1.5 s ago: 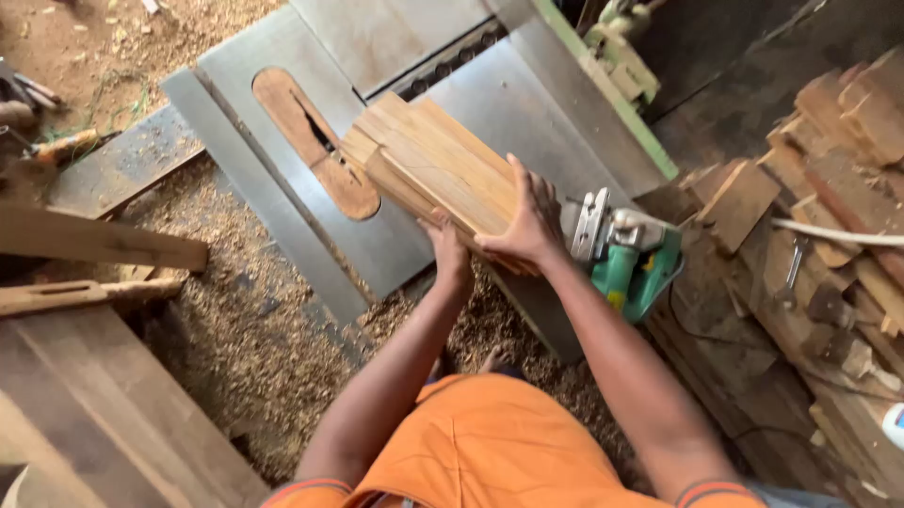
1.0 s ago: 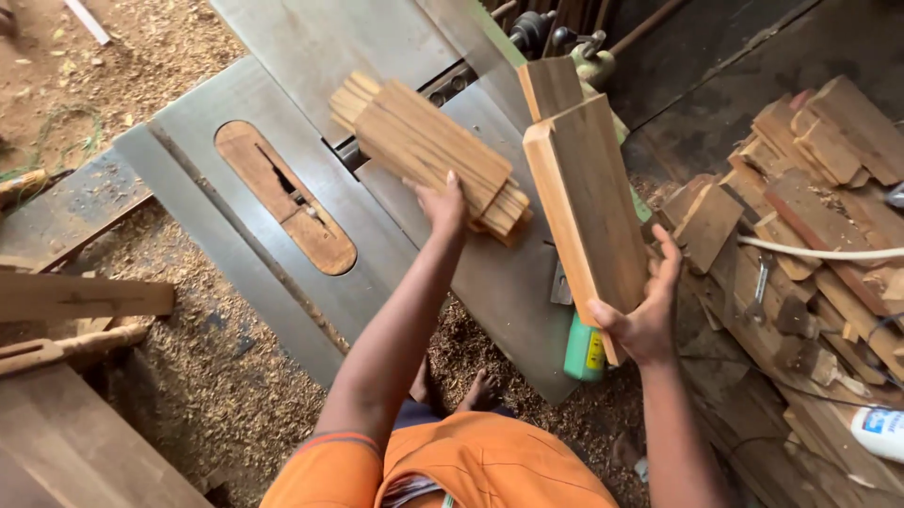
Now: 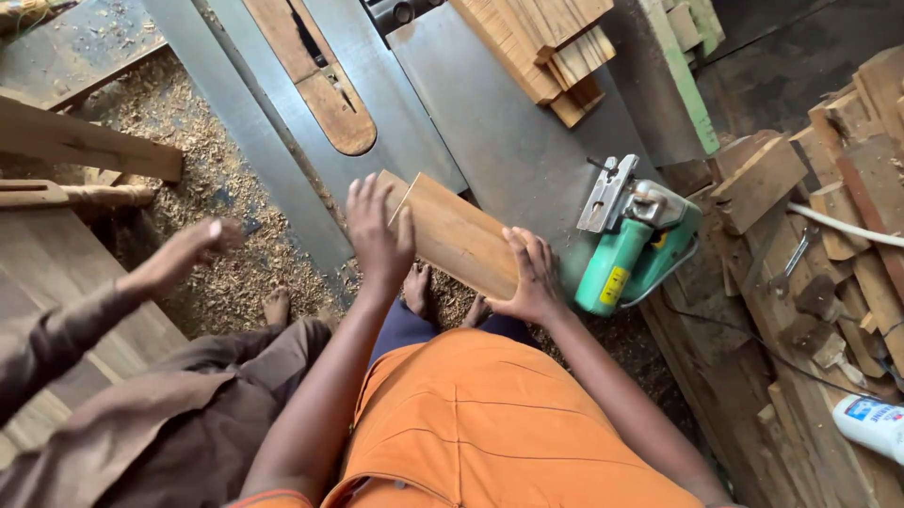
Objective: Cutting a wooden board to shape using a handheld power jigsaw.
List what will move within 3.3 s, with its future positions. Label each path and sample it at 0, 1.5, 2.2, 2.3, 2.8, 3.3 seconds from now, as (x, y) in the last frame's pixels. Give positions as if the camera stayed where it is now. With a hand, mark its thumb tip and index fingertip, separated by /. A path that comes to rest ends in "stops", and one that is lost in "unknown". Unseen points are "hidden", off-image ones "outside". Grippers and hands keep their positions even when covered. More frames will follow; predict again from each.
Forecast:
wooden board with tenon ends: (455, 237) (464, 243) (481, 226) stops
green power jigsaw: (636, 240) (636, 240) (636, 240) (636, 240) (636, 240) (679, 231)
left hand: (403, 209)/(385, 186) (481, 270)/(473, 273) (470, 264)/(457, 256) (475, 263)/(463, 255) (634, 275)/(612, 248) (674, 261)/(632, 248)
right hand: (490, 304)/(508, 229) (696, 248)/(692, 254) (711, 259)/(705, 256) (702, 293)/(700, 280) (709, 235)/(727, 223) (702, 247)/(714, 235)

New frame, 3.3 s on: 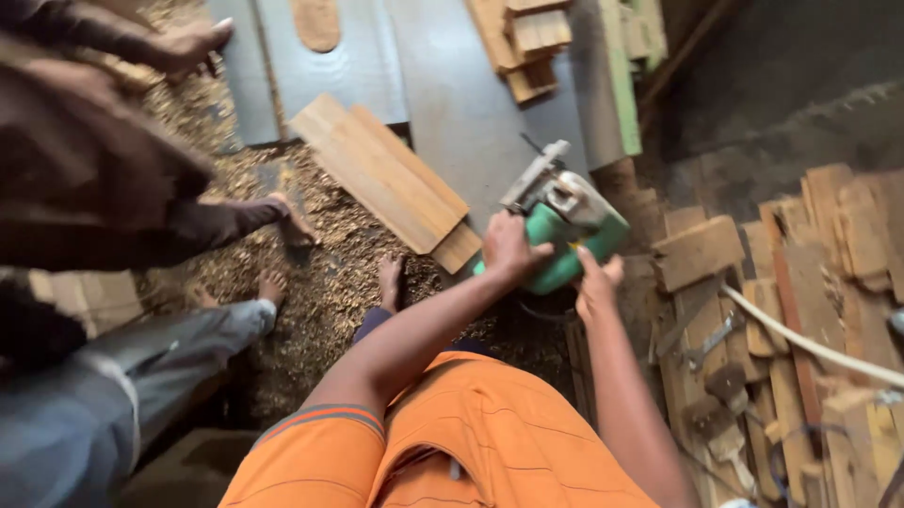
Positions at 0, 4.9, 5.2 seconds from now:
green power jigsaw: (565, 226) (424, 170) (420, 165)
right hand: (581, 247)/(595, 242) (446, 166)/(460, 172) (439, 161)/(457, 168)

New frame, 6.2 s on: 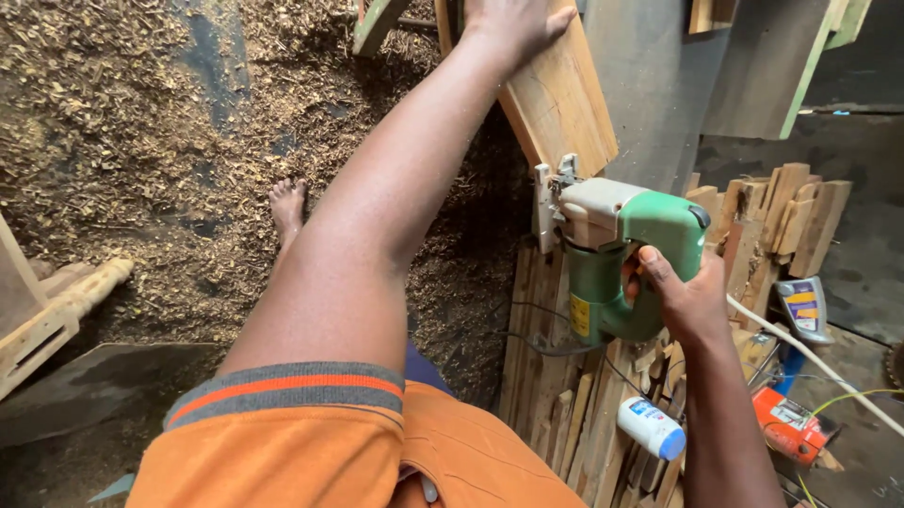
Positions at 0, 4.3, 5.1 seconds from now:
green power jigsaw: (621, 250) (630, 239) (633, 233)
right hand: (643, 250)/(637, 252) (655, 235)/(648, 234) (661, 229)/(650, 237)

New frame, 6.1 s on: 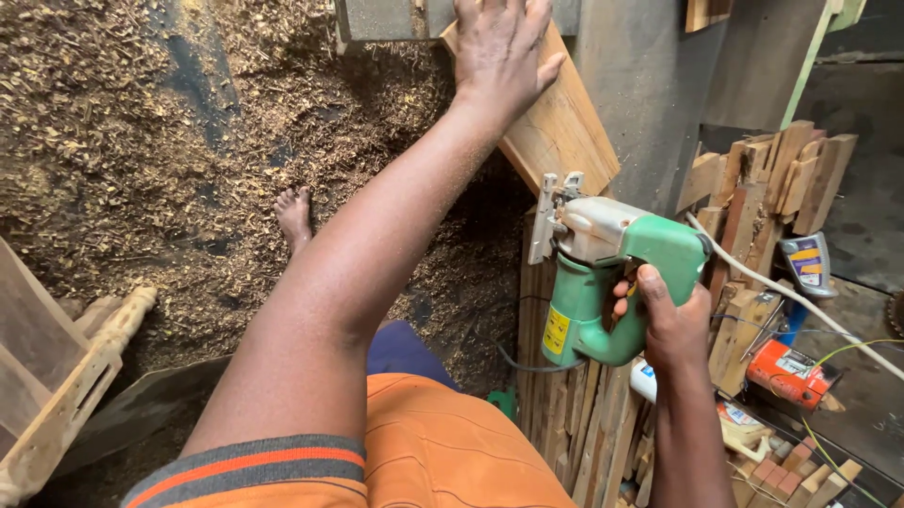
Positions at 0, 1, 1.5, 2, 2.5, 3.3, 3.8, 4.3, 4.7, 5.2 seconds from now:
green power jigsaw: (616, 268) (619, 260) (621, 258) (623, 254) (624, 251) stops
left hand: (553, 49)/outside (554, 49)/outside (556, 52)/(527, 5) (554, 51)/(524, 8) (555, 52)/(526, 5) (558, 52)/(526, 7) (558, 50)/(526, 5) (558, 52)/(527, 6) stops
right hand: (644, 268)/(634, 271) (647, 262)/(638, 262) (649, 258)/(641, 257) (652, 253)/(644, 253) (653, 252)/(644, 252) (654, 249)/(646, 248) (653, 243)/(644, 245) (654, 240)/(644, 246) (654, 244)/(647, 246) (653, 250)/(646, 250)

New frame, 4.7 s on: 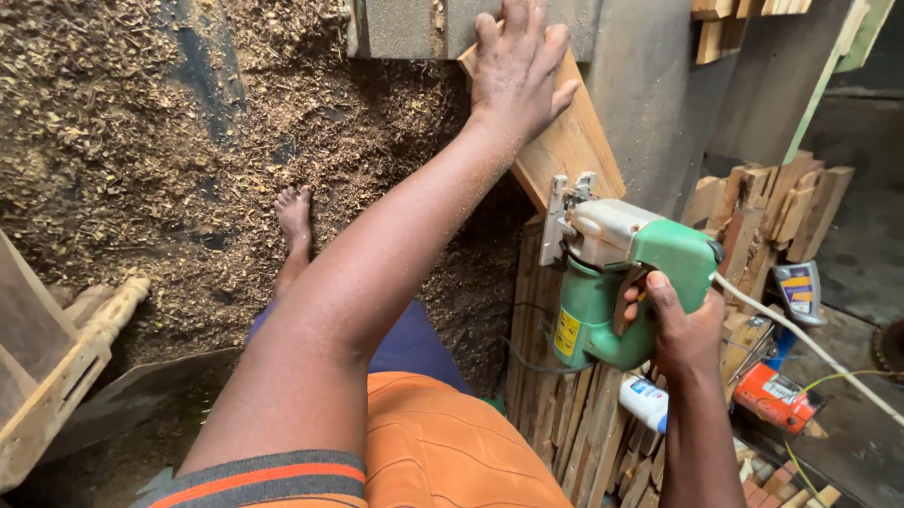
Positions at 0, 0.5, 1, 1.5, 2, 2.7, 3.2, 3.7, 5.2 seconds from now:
left hand: (566, 77)/(540, 32) (567, 81)/(545, 33) (569, 81)/(546, 29) (569, 78)/(547, 24) (570, 80)/(546, 26) (570, 78)/(545, 25) (568, 77)/(546, 25) (568, 75)/(548, 19) (569, 75)/(549, 15)
right hand: (654, 276)/(646, 276) (653, 280)/(645, 279) (651, 280)/(645, 276) (649, 280)/(645, 275) (654, 278)/(647, 274) (655, 273)/(650, 268) (656, 272)/(651, 265) stops

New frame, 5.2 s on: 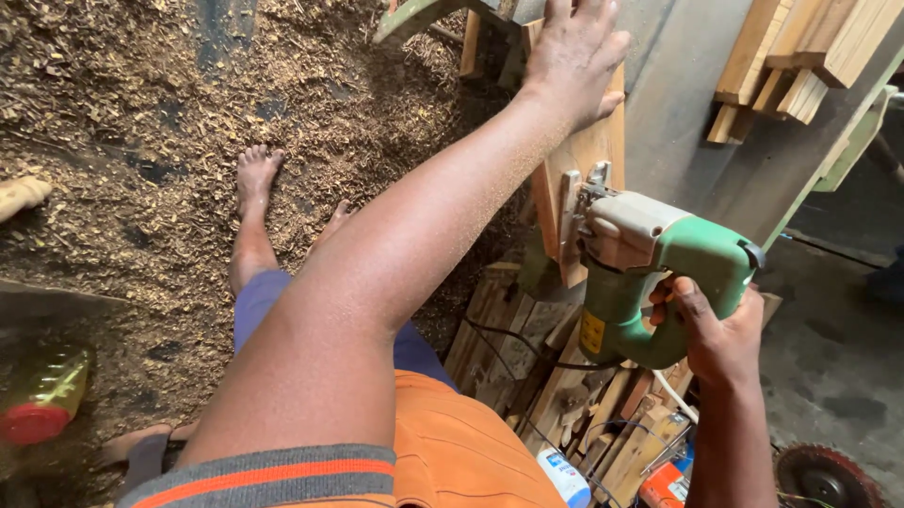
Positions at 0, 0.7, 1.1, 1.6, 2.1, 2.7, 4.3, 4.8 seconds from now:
green power jigsaw: (654, 270) (650, 270) (653, 268) (655, 268) (652, 271) (652, 269) (671, 325) (643, 319)
right hand: (682, 279)/(671, 276) (680, 282)/(667, 278) (682, 278)/(670, 274) (686, 280)/(670, 278) (683, 280)/(668, 271) (679, 279)/(666, 272) (710, 357)/(698, 321) (693, 348)/(680, 310)

